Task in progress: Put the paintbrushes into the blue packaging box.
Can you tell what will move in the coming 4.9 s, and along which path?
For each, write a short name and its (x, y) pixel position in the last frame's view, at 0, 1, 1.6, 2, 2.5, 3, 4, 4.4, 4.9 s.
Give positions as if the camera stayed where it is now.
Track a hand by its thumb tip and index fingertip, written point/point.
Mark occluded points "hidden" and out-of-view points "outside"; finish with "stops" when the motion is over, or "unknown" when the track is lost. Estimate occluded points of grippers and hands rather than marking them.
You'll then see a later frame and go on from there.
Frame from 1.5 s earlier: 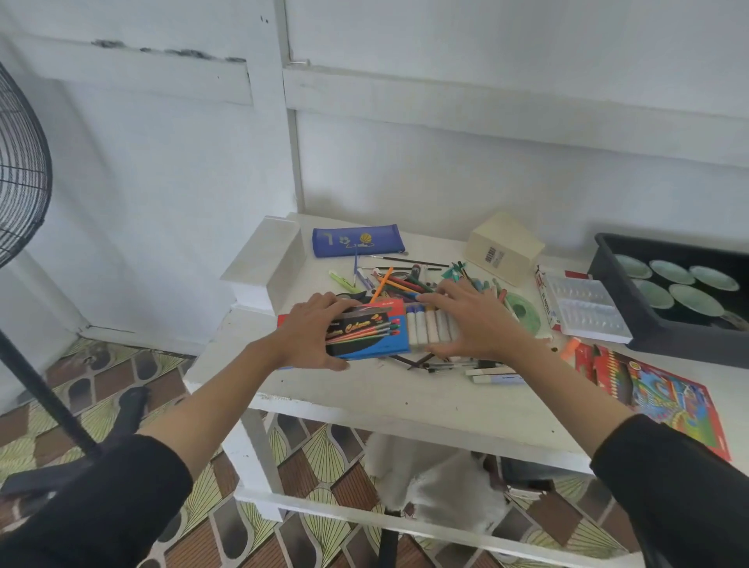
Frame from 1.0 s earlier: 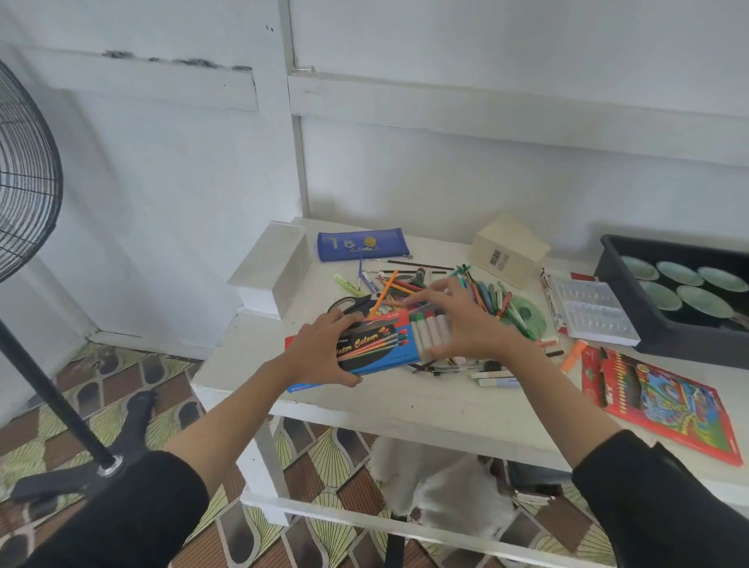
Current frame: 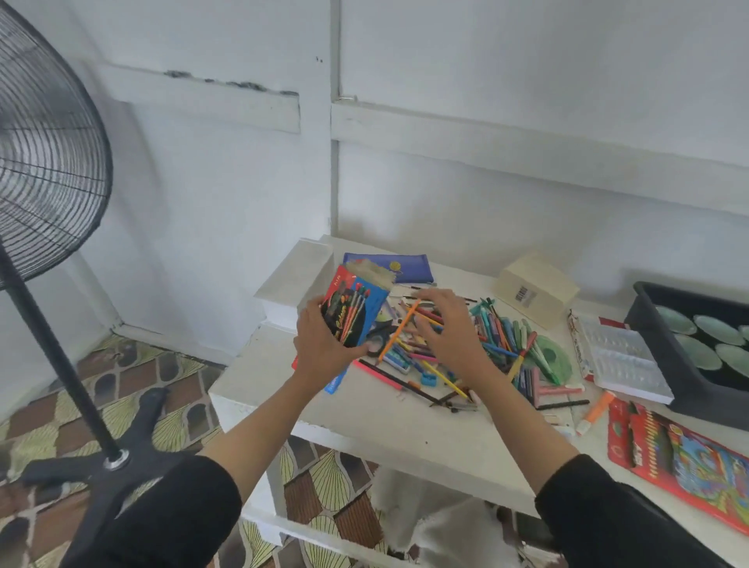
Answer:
blue and red watercolour box: (349, 314) (303, 312) (306, 320) (304, 322) (304, 324) (303, 326) (302, 322) (307, 320) (310, 319)
blue paintbrush: hidden (376, 287) (378, 237) (344, 240) (317, 263) hidden hidden hidden hidden
left hand: (378, 343)/(330, 303) (326, 294)/(274, 271) (319, 289)/(288, 269) (316, 289)/(287, 276) (316, 292)/(285, 279) (315, 295)/(286, 280) (299, 281)/(282, 261) (299, 289)/(287, 261) (300, 289)/(294, 258)
right hand: (416, 317)/(411, 297) (379, 301)/(379, 299) (393, 216)/(385, 223) (377, 198)/(368, 211) (315, 240)/(309, 244) (311, 272)/(306, 270) (310, 275)/(305, 271) (312, 273)/(306, 268) (318, 271)/(312, 277)

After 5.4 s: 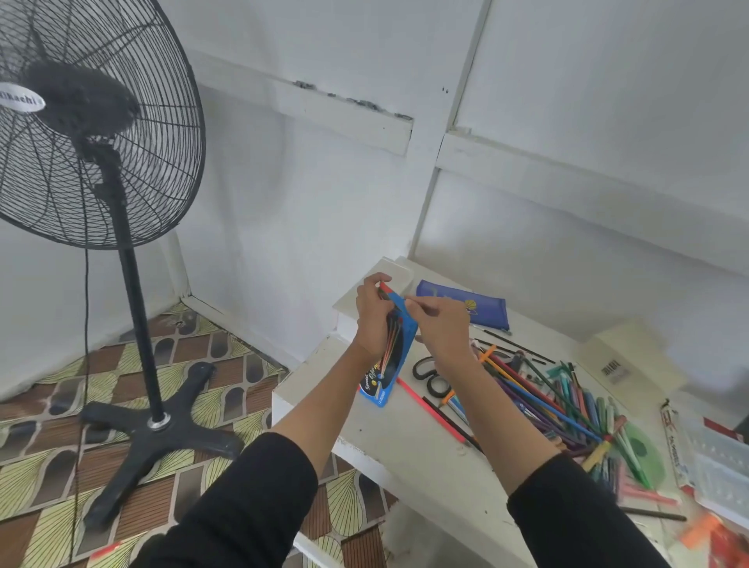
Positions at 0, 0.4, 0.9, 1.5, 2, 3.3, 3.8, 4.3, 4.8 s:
blue and red watercolour box: (391, 345) (389, 347) (389, 349) (390, 349) (390, 350) (701, 508) outside outside outside
left hand: (393, 309)/(396, 283) (390, 308)/(399, 284) (389, 305)/(386, 296) (388, 303)/(390, 303) (396, 299)/(388, 290) (703, 435)/(722, 443) outside outside outside
right hand: (409, 302)/(405, 295) (407, 302)/(404, 299) (398, 299)/(398, 291) (409, 293)/(406, 296) (409, 301)/(411, 306) (654, 551)/outside outside outside outside

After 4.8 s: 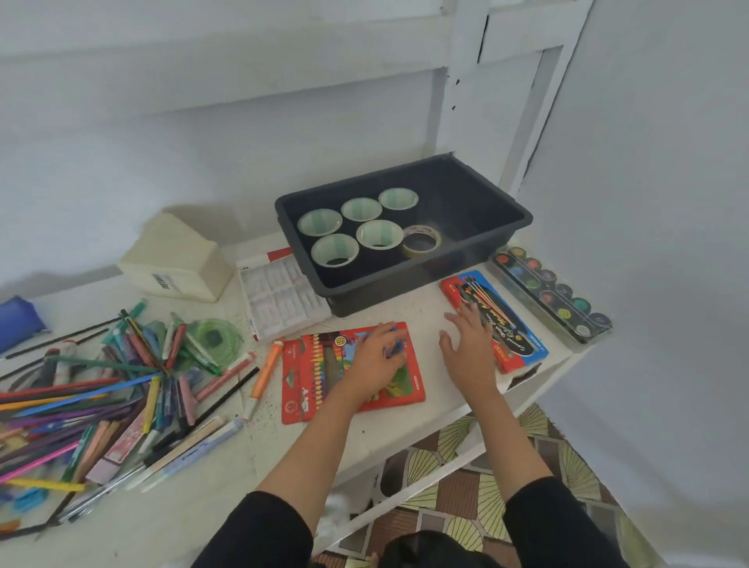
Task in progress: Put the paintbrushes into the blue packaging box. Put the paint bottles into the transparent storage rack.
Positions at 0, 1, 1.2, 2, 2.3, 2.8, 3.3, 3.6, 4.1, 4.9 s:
left hand: (402, 350)/(409, 326) (62, 476)/(69, 444) (24, 522)/(33, 479) outside outside outside outside outside outside outside
right hand: (443, 327)/(443, 313) (178, 413)/(175, 398) (162, 435)/(173, 413) (176, 435)/(175, 411) (156, 442)/(175, 415) (25, 478)/(26, 455) outside outside outside outside

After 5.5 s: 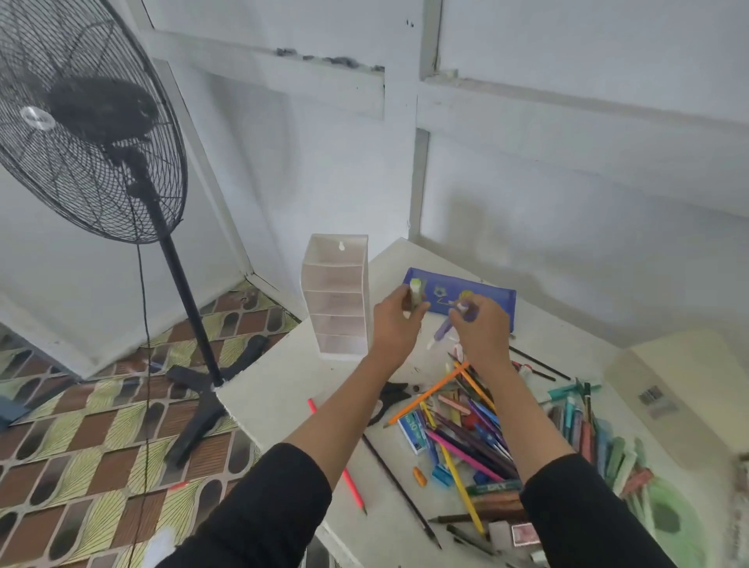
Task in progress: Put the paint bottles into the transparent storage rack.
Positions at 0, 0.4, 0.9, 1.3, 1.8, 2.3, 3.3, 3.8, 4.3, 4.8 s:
light green paint marker: (415, 292) (324, 401) (357, 411) (405, 398) (398, 323) (280, 265) hidden hidden (306, 286) (306, 286)
purple paint marker: (451, 321) (438, 329) (440, 344) (457, 347) (445, 299) (338, 265) hidden hidden (319, 286) (319, 286)
neon red pencil: (345, 474) (345, 474) (354, 465) (395, 452) (374, 444) stops
left hand: (423, 304)/(415, 308) (334, 391)/(336, 381) (338, 427)/(363, 406) (410, 410)/(411, 395) (407, 334)/(398, 328) (292, 264)/(298, 266) (311, 277)/(326, 276) (295, 293)/(318, 275) (411, 347)/(428, 352) (444, 379)/(447, 364)
right hand: (454, 309)/(454, 308) (444, 317)/(432, 325) (449, 330)/(435, 341) (461, 337)/(455, 337) (439, 297)/(437, 291) (347, 254)/(337, 252) (320, 274)/(327, 276) (333, 295)/(322, 284) (474, 329)/(472, 332) (452, 338)/(463, 320)

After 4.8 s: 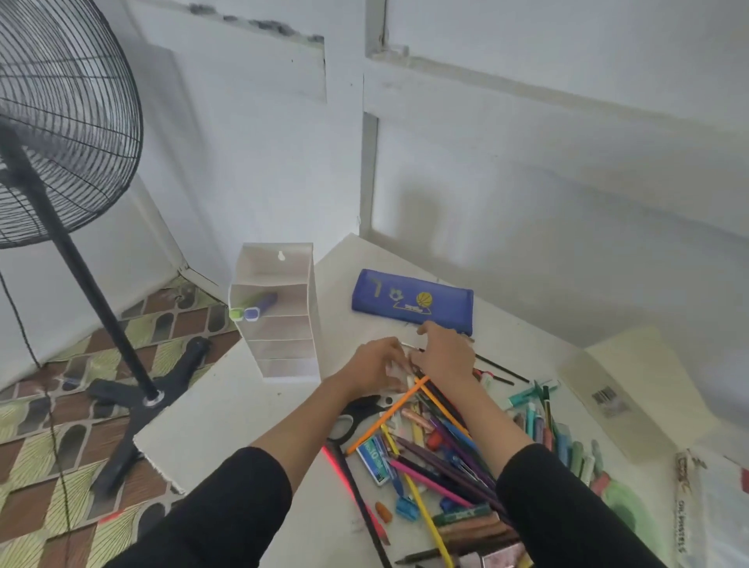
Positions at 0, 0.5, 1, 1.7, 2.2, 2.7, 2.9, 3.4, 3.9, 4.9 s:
yellow paint marker: hidden (397, 362) (397, 332) (280, 304) (249, 316) (257, 315) (260, 314) (267, 313) stops
pink paint marker: hidden (425, 355) (437, 345) (344, 311) (288, 316) stops
left hand: (404, 392)/(407, 375) (389, 360)/(389, 348) (399, 316)/(400, 306) (270, 294)/(263, 275) (261, 329)/(254, 307) (270, 319)/(281, 304) (268, 323)/(280, 300) (348, 387)/(372, 370) outside outside
right hand: (411, 347)/(421, 326) (421, 322)/(424, 323) (432, 314)/(444, 317) (361, 275)/(353, 260) (287, 324)/(280, 311) (278, 310)/(290, 302) (279, 311)/(285, 305) (434, 394)/(422, 378) outside outside

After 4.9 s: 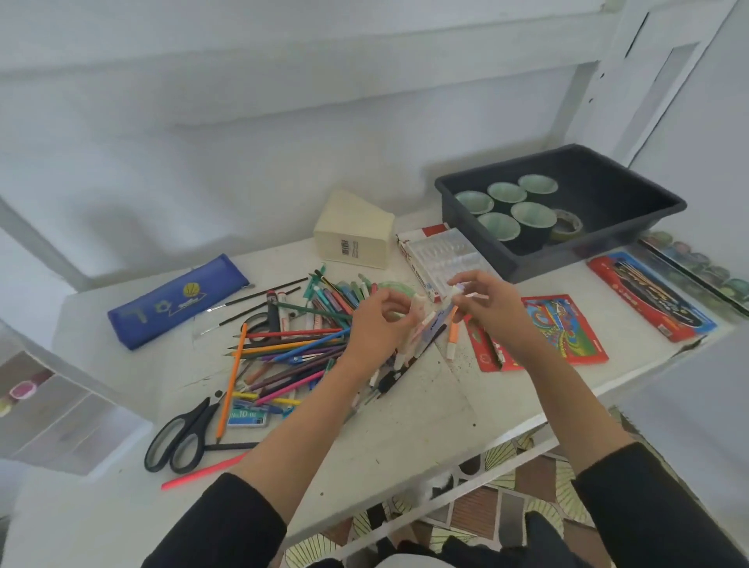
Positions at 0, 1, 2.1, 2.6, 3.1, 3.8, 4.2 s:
pale peach paint marker: (411, 328) outside (9, 442) (6, 449) (3, 457) hidden hidden
pale blue paint marker: (435, 322) (35, 346) (44, 378) (45, 378) (36, 380) stops
coral pink paint marker: (413, 334) (413, 334) (413, 334) (413, 334) (413, 334) (428, 322) (434, 315)
left hand: (421, 311)/(412, 306) (31, 423)/(21, 407) (18, 456)/(16, 434) (64, 465)/(31, 423) (249, 397)/(263, 361) (416, 328)/(416, 319) (438, 315)/(424, 310)
right hand: (453, 296)/(450, 286) (56, 322)/(34, 319) (39, 361)/(27, 370) (46, 373)/(4, 376) (337, 336)/(318, 324) (455, 306)/(458, 305) (448, 323)/(449, 305)

